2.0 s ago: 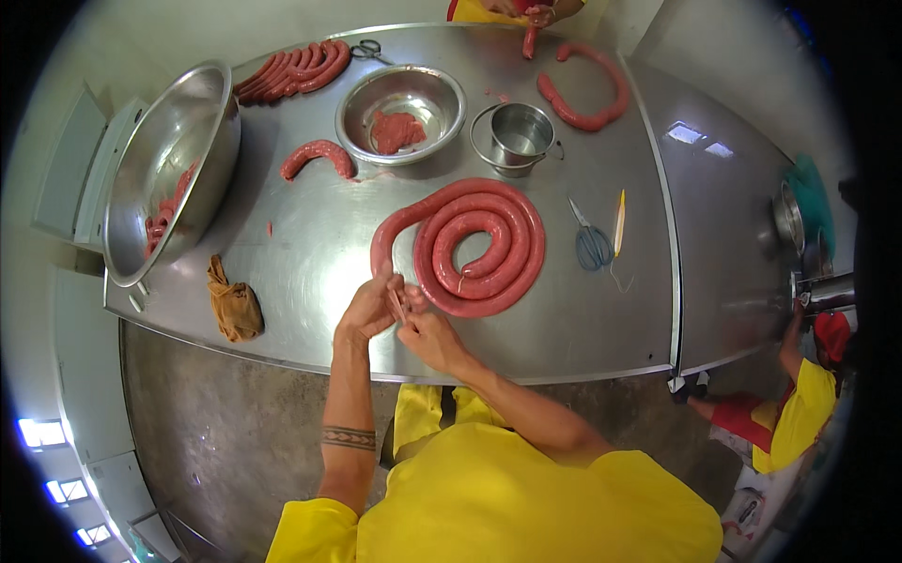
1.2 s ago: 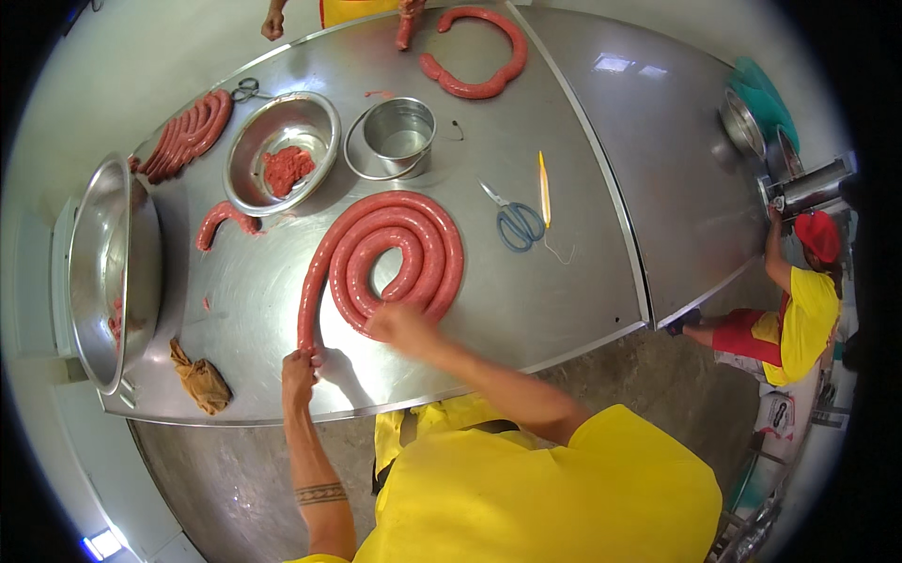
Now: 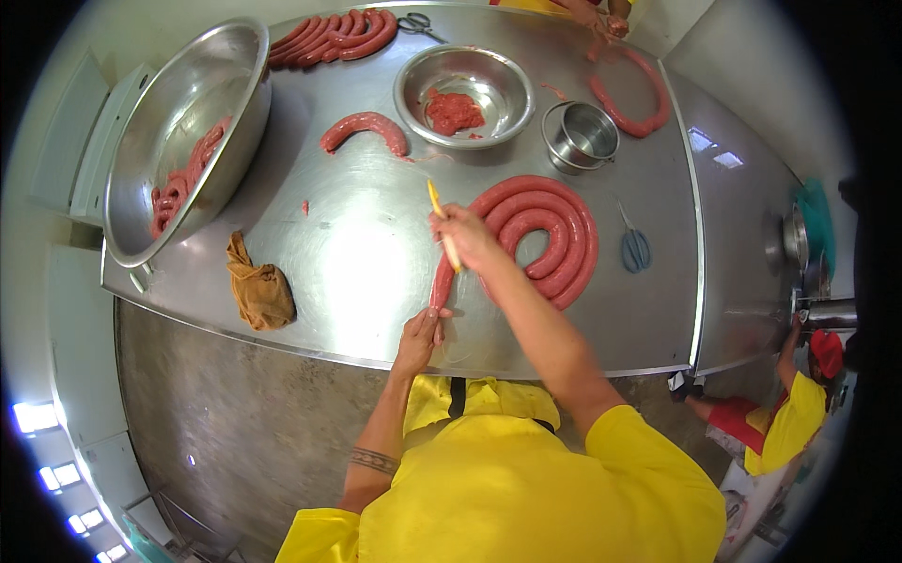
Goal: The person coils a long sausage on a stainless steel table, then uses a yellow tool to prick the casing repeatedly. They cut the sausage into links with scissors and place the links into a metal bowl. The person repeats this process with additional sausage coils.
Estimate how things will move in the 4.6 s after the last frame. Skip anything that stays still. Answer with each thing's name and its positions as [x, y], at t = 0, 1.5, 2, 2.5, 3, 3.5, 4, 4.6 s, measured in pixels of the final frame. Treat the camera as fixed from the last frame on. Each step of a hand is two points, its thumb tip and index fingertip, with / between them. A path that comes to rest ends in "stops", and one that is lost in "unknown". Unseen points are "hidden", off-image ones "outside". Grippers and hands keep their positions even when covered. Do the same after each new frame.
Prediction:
long coiled red sausage: [523, 222] [497, 231] [510, 233] [499, 240] [504, 241] [498, 244] stops
yellow twine needle tool: [444, 227] [526, 226] [556, 350] [393, 309] [720, 280] [367, 312] [712, 232] [431, 292]
left hand: [428, 306]/[449, 316] [427, 303]/[421, 311] [404, 310]/[409, 310] [403, 309]/[410, 314] [395, 303]/[398, 310] [393, 320]/[393, 312] [411, 312]/[407, 320] [394, 326]/[395, 320]
right hand: [432, 217]/[433, 220] [532, 205]/[520, 220] [551, 335]/[540, 328] [395, 317]/[384, 294] [730, 260]/[719, 259] [390, 321]/[376, 312] [719, 202]/[707, 210] [424, 306]/[413, 294]

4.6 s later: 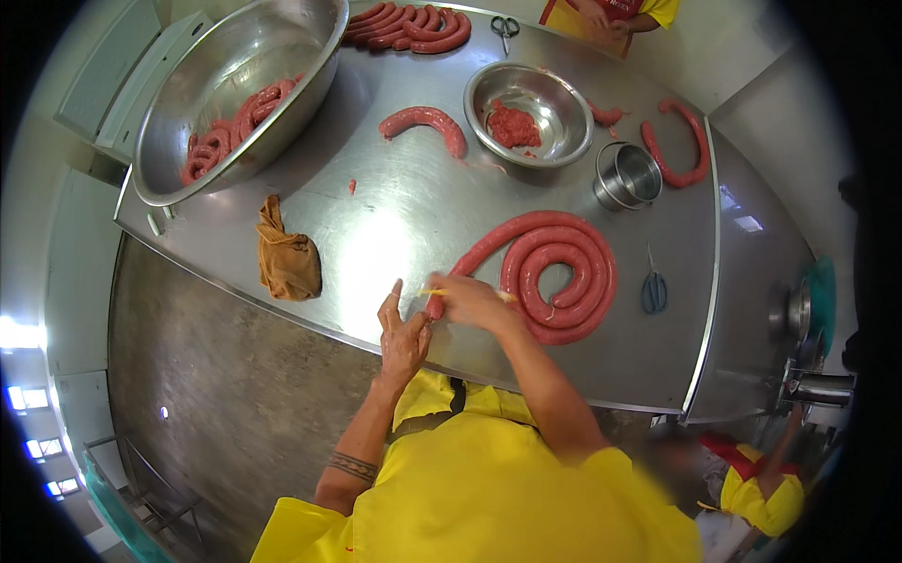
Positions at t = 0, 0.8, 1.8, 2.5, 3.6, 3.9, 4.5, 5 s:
long coiled red sausage: [537, 262] [536, 262] [549, 257] [549, 259] [533, 267] [533, 267] [554, 257] [565, 258]
yellow twine needle tool: [465, 294] [613, 365] [587, 360] [657, 289] [504, 380] [639, 342] [738, 359] [786, 321]
blue-handled scissors: [653, 284] [653, 284] [653, 284] [648, 276] [499, 382] [633, 323] [680, 363] [680, 363]
left hand: [419, 320]/[421, 315] [417, 308]/[420, 313] [441, 313]/[433, 319] [435, 347]/[440, 350] [434, 359]/[436, 366] [406, 276]/[410, 278] [477, 260]/[480, 233] [458, 257]/[462, 231]
right hand: [453, 307]/[444, 293] [610, 345]/[603, 341] [663, 318]/[652, 324] [637, 289]/[655, 283] [490, 375]/[497, 393] [621, 334]/[625, 333] [733, 345]/[738, 338] [790, 315]/[792, 303]

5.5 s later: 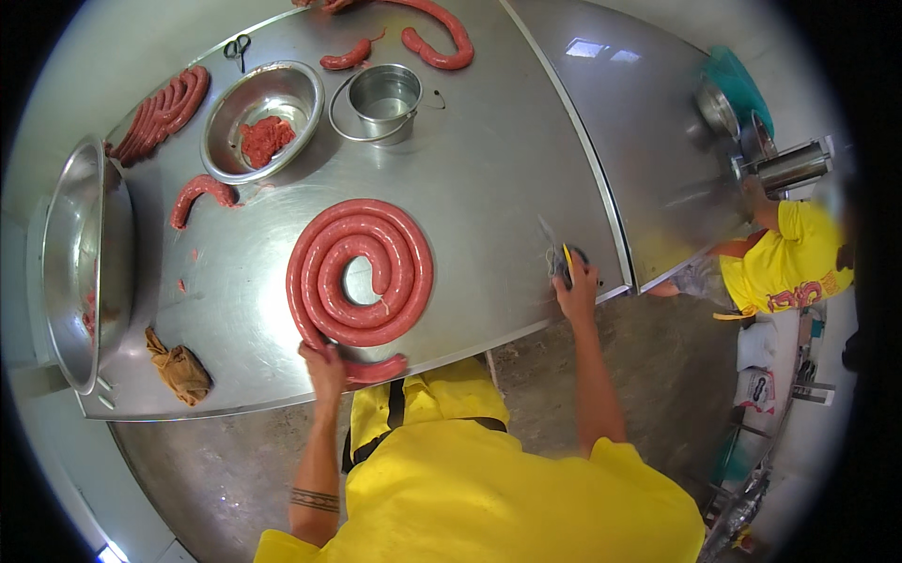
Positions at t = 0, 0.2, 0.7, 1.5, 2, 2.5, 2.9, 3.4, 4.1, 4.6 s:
long coiled red sausage: [355, 248] [364, 254] [356, 282] [336, 249] [316, 256] [317, 274] [322, 270] [307, 291] [320, 292] [303, 304]
yellow twine needle tool: [569, 265] [542, 208] [714, 142] [465, 241] [263, 294] [457, 98] [482, 319] [256, 354] [454, 283] [229, 348]
blue-handled scissors: [557, 255] [533, 194] [511, 169] stops
left hand: [330, 344]/[307, 336] [368, 342]/[354, 345] [329, 292]/[333, 306] [316, 294]/[336, 298] [296, 324]/[323, 328] [317, 332]/[341, 332] [295, 325]/[305, 319] [273, 340]/[277, 331] [286, 341]/[294, 343] [271, 354]/[275, 353]
right hand: [551, 279]/[569, 253] [532, 220]/[544, 197] [723, 135]/[709, 111] [455, 252]/[460, 240] [253, 279]/[253, 284] [463, 62]/[447, 59] [465, 317]/[462, 313] [254, 361]/[242, 353] [433, 268]/[434, 271] [231, 357]/[227, 349]

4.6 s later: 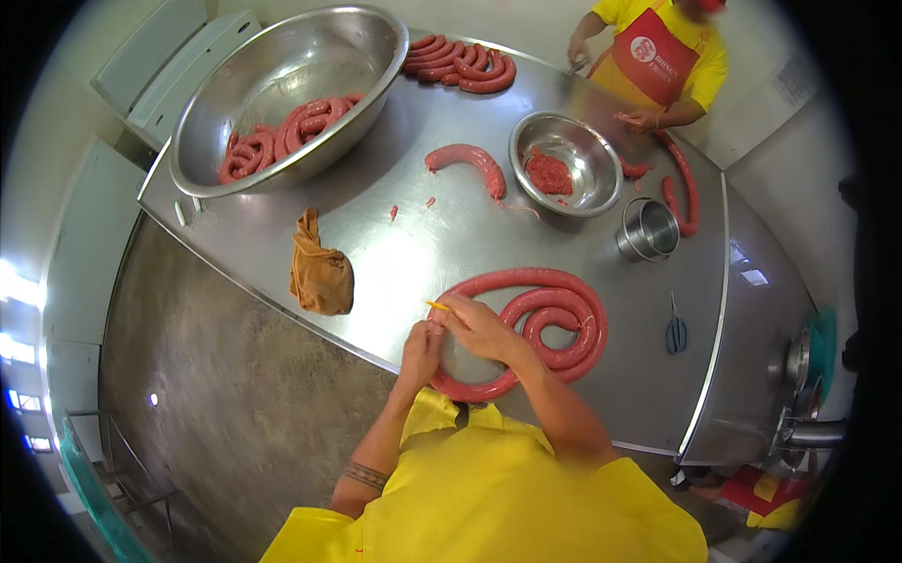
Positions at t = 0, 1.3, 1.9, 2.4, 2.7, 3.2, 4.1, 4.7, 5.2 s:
long coiled red sausage: [534, 325] [530, 327] [497, 321] [481, 344] [498, 337] [508, 336] [517, 345] [523, 333] [521, 342]
yellow twine needle tool: [445, 308] [691, 339] [585, 314] [582, 306] [686, 298] [690, 402] [602, 479] [596, 372] [705, 384]
left hand: [438, 332]/[439, 333] [477, 348]/[476, 354] [505, 392]/[496, 391] [503, 397]/[499, 383] [545, 388]/[542, 389] [548, 381]/[543, 375] [562, 376]/[565, 382] [559, 354]/[558, 363] [567, 371]/[561, 377]
right hand: [443, 316]/[440, 306] [699, 321]/[687, 328] [580, 318]/[585, 305] [571, 320]/[586, 299] [698, 284]/[688, 279] [707, 387]/[699, 382] [612, 457]/[603, 455] [590, 361]/[582, 358] [724, 376]/[717, 379]

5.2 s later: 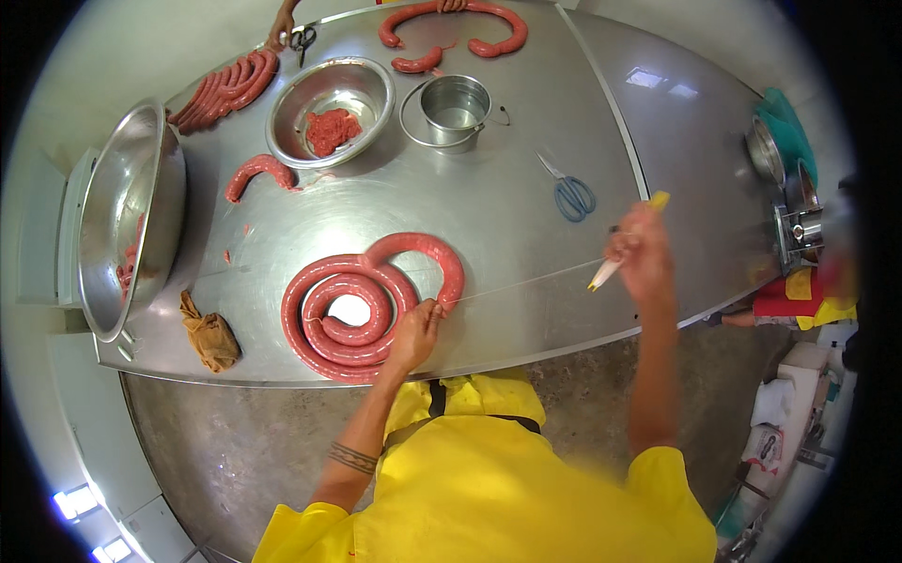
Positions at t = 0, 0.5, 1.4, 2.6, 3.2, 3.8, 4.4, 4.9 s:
long coiled red sausage: [375, 305] [376, 303] [382, 300] [389, 303] [416, 285] [394, 298] [407, 299] [396, 305]
yellow twine needle tool: [629, 242] [467, 287] [441, 287] [494, 281] [529, 328] [344, 252] [490, 342] [289, 333]
left hand: [443, 308]/[445, 317] [435, 307]/[437, 304] [442, 299]/[449, 303] [326, 326]/[336, 328] [356, 319]/[372, 324] [336, 328]/[363, 326] [319, 319]/[328, 318] [313, 329]/[319, 327]
right hand: [651, 221]/[642, 229] [457, 298]/[452, 288] [454, 299]/[447, 291] [466, 284]/[484, 270] [511, 321]/[514, 314] [331, 228]/[328, 232] [473, 332]/[471, 326] [289, 345]/[281, 335]

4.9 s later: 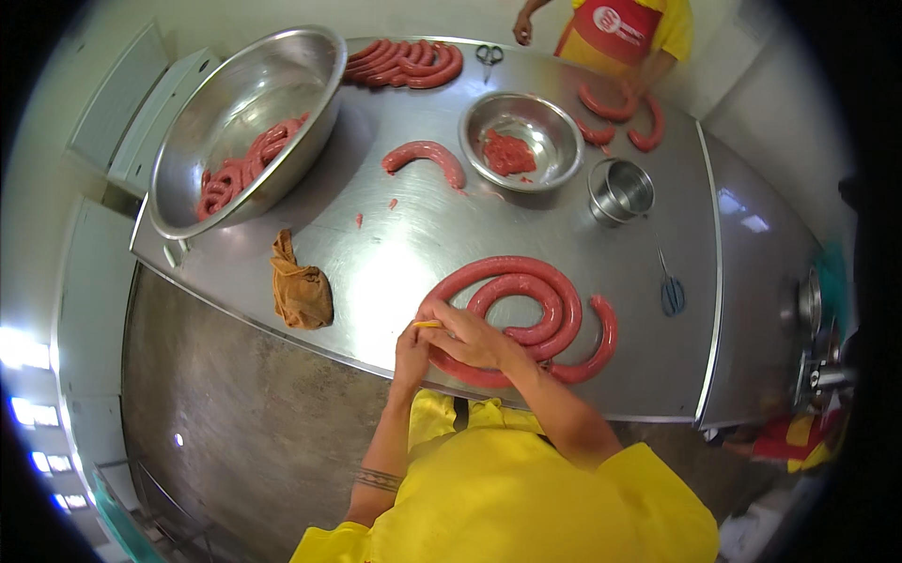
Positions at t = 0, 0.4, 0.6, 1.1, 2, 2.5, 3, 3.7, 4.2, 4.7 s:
long coiled red sausage: [516, 334] [518, 341] [517, 342] [498, 297] [452, 328] [445, 325] [450, 325] [490, 302] [505, 318] [502, 330]
yellow twine needle tool: [433, 324] [679, 255] [677, 332] [398, 300] [515, 314] [446, 259] [606, 335] [411, 300] [685, 300] [567, 275]
left hand: [426, 327]/[431, 326] [440, 327]/[437, 328] [423, 322]/[429, 326] [389, 321]/[393, 324] [380, 318]/[384, 322] [397, 320]/[398, 322] [388, 304]/[397, 307] [404, 322]/[404, 322] [409, 321]/[411, 323] [408, 352]/[419, 353]
right hand: [428, 335]/[422, 322] [710, 228]/[698, 234] [677, 314]/[668, 316] [399, 317]/[396, 308] [509, 314]/[506, 305] [455, 245]/[446, 238] [603, 304]/[600, 308] [419, 283]/[415, 285] [697, 284]/[686, 286] [550, 282]/[562, 270]

